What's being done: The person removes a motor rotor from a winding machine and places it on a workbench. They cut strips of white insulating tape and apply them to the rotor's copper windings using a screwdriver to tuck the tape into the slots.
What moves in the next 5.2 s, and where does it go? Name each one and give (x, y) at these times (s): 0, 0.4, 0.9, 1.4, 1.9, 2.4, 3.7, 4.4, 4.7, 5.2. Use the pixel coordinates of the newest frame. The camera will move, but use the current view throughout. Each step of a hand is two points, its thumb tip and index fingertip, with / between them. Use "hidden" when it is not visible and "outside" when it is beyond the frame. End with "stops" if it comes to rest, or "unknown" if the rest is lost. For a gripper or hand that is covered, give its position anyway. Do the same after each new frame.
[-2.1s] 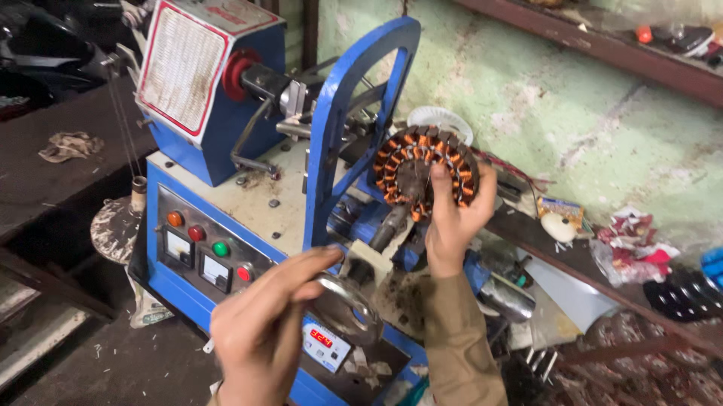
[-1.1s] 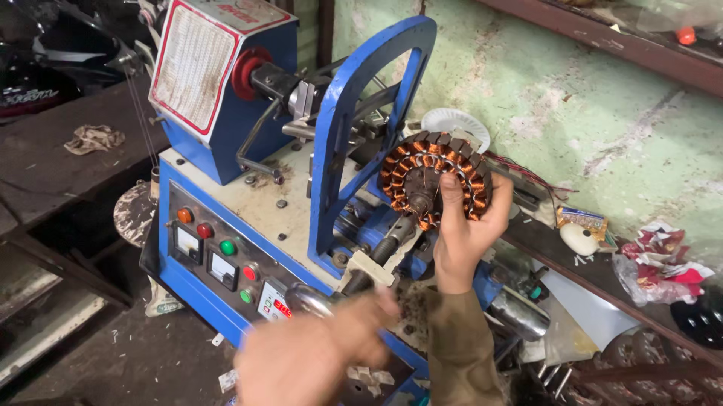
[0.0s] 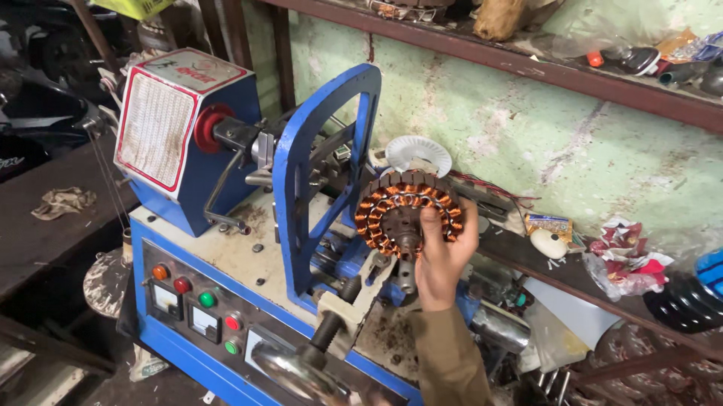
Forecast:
copper-wound motor rotor with shaft: (409, 214) (421, 240) outside outside outside outside outside outside outside outside
left hand: (318, 349)/(321, 313) (329, 377)/(324, 352) outside/(367, 392) outside outside outside unknown
right hand: (432, 212)/(444, 202) (427, 249)/(467, 232) outside outside outside outside outside outside outside outside

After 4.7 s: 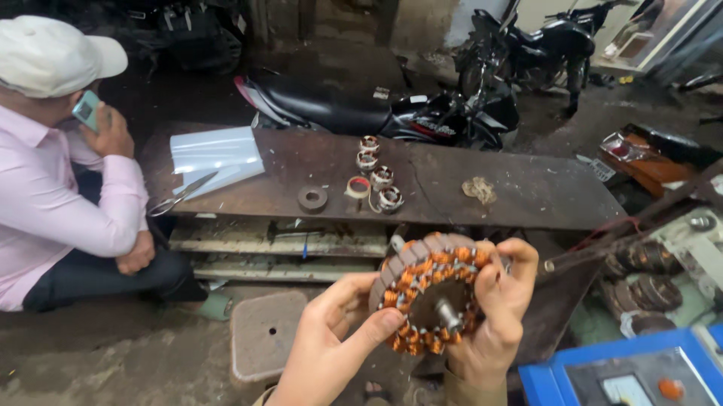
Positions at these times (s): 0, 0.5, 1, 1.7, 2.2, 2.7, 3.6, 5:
copper-wound motor rotor with shaft: (429, 293) (440, 210) (409, 171) (410, 169) (384, 187) (350, 257) (325, 236) (305, 175)
thick grey metal ring: (312, 198) (312, 198) (312, 198) (312, 198) (312, 198) (289, 192) (298, 174) (281, 180)
masking tape roll with red core: (358, 187) (358, 187) (358, 187) (358, 187) (358, 187) (358, 187) (358, 187) (300, 189)
left hand: (397, 316)/(395, 280) (423, 228)/(415, 215) (361, 211)/(359, 205) (295, 245)/(282, 245) (293, 220)/(283, 214) (301, 201)/(298, 191) (309, 182)/(305, 177) (295, 200)/(298, 192)
right hand: (494, 271)/(503, 252) (468, 204)/(471, 192) (428, 160)/(431, 157) (424, 166)/(431, 153) (397, 191)/(405, 182) (372, 263)/(376, 261) (337, 246)/(347, 245) (316, 176)/(324, 180)

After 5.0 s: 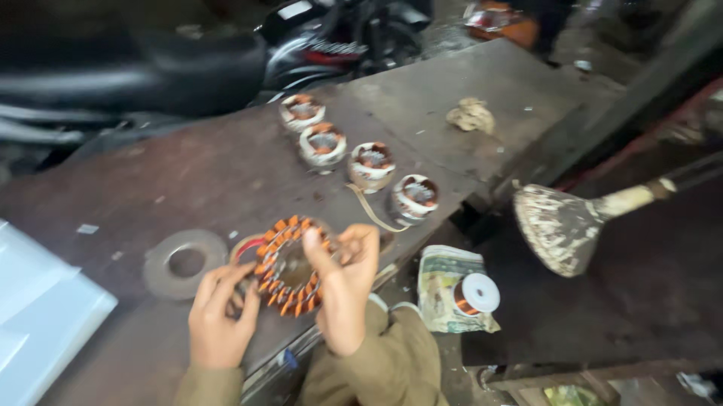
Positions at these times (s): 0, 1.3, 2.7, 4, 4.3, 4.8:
copper-wound motor rotor with shaft: (296, 265) (285, 247) (251, 197) stops
masking tape roll with red core: (249, 257) (238, 233) stops
large metal scissors: hidden hidden outside (217, 386) (225, 370) (237, 353)
curled white insulation sheet: (45, 321) (45, 321) (45, 321) outside outside outside
left hand: (251, 290)/(248, 268) (267, 282)/(264, 269) outside outside outside outside
right hand: (312, 238)/(340, 242) (509, 405)/(514, 388) outside outside (249, 401)/outside (258, 372)/(253, 398)

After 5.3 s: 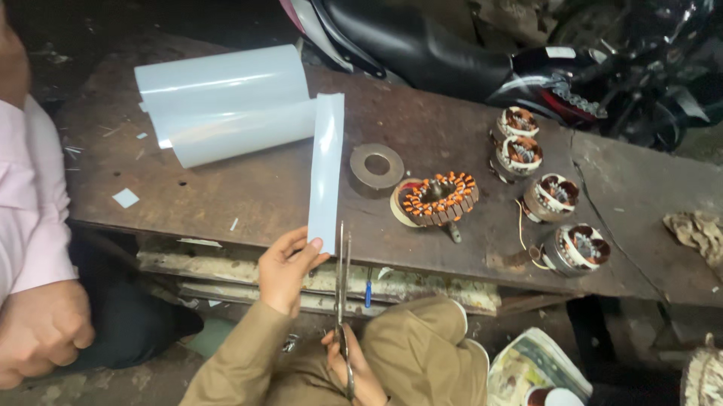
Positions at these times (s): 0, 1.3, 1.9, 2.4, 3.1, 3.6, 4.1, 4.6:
large metal scissors: (342, 316) (343, 308) (339, 307) (339, 306) (335, 307) (340, 303) stops
white insulation strip: (327, 173) (332, 192) (329, 191) (334, 195) (334, 209) (338, 220) (341, 234) (342, 241)
left hand: (317, 242)/(314, 228) (331, 261)/(326, 244) (331, 262)/(325, 243) (334, 251)/(324, 229) (333, 244)/(323, 225) (339, 257)/(329, 236) (340, 244)/(332, 224) (343, 251)/(334, 231)
right hand: (332, 352)/(327, 340) (321, 331)/(332, 329) (319, 333)/(337, 338) (318, 332)/(333, 336) (317, 343)/(336, 344) (320, 337)/(333, 333) (320, 328)/(332, 328) (317, 331)/(324, 327)

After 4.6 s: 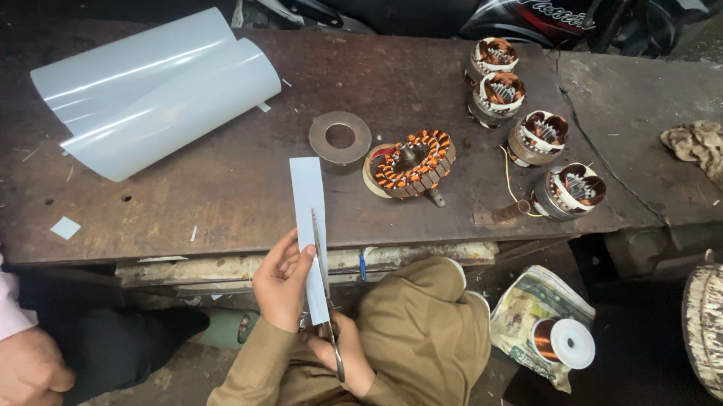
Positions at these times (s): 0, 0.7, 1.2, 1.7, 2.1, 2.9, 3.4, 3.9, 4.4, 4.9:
large metal scissors: (328, 295) (324, 288) (313, 277) (284, 205) (285, 199) (323, 130) (314, 211) (344, 254) (327, 271) (361, 235)
white insulation strip: (310, 239) (306, 266) (289, 258) (270, 229) (268, 216) (236, 209) (270, 231) (278, 245) (285, 311) (246, 214)
left hand: (311, 251)/(298, 229) (303, 247)/(289, 221) (271, 208)/(254, 182) (233, 165)/(208, 133) (231, 158)/(208, 134) (177, 164)/(160, 145) (247, 199)/(240, 178) (291, 270)/(294, 263) (219, 332)/(221, 317) (235, 288)/(245, 279)
right hand: (304, 335)/(311, 329) (303, 328)/(307, 315) (297, 323)/(305, 314) (283, 263)/(292, 253) (293, 244)/(318, 244) (311, 183)/(330, 199) (296, 270)/(305, 265) (316, 306)/(327, 301) (359, 313)/(376, 296) (333, 286)/(347, 289)

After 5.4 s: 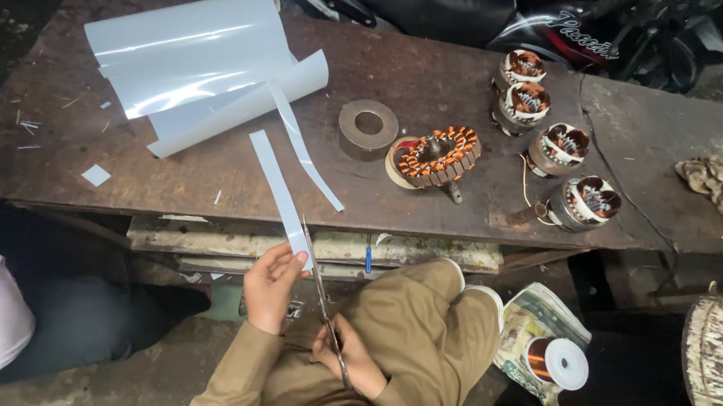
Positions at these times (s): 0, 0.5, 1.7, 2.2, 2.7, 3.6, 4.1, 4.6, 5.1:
white insulation strip: (281, 200) (286, 205) (289, 212) (288, 225) (290, 224) (300, 255) (300, 258) (303, 262) (302, 248)
left hand: (301, 258)/(297, 244) (303, 262)/(296, 243) (299, 253)/(294, 244) (302, 271)/(299, 261) (296, 250)/(294, 243) (305, 269)/(305, 264) (305, 271)/(305, 267) (307, 273)/(305, 263) (296, 241)/(293, 232)
right hand: (312, 346)/(322, 339) (305, 339)/(323, 337) (308, 341)/(324, 340) (306, 335)/(327, 338) (309, 337)/(328, 342) (309, 332)/(313, 326) (314, 333)/(316, 319) (314, 334)/(316, 319) (312, 327)/(325, 331)

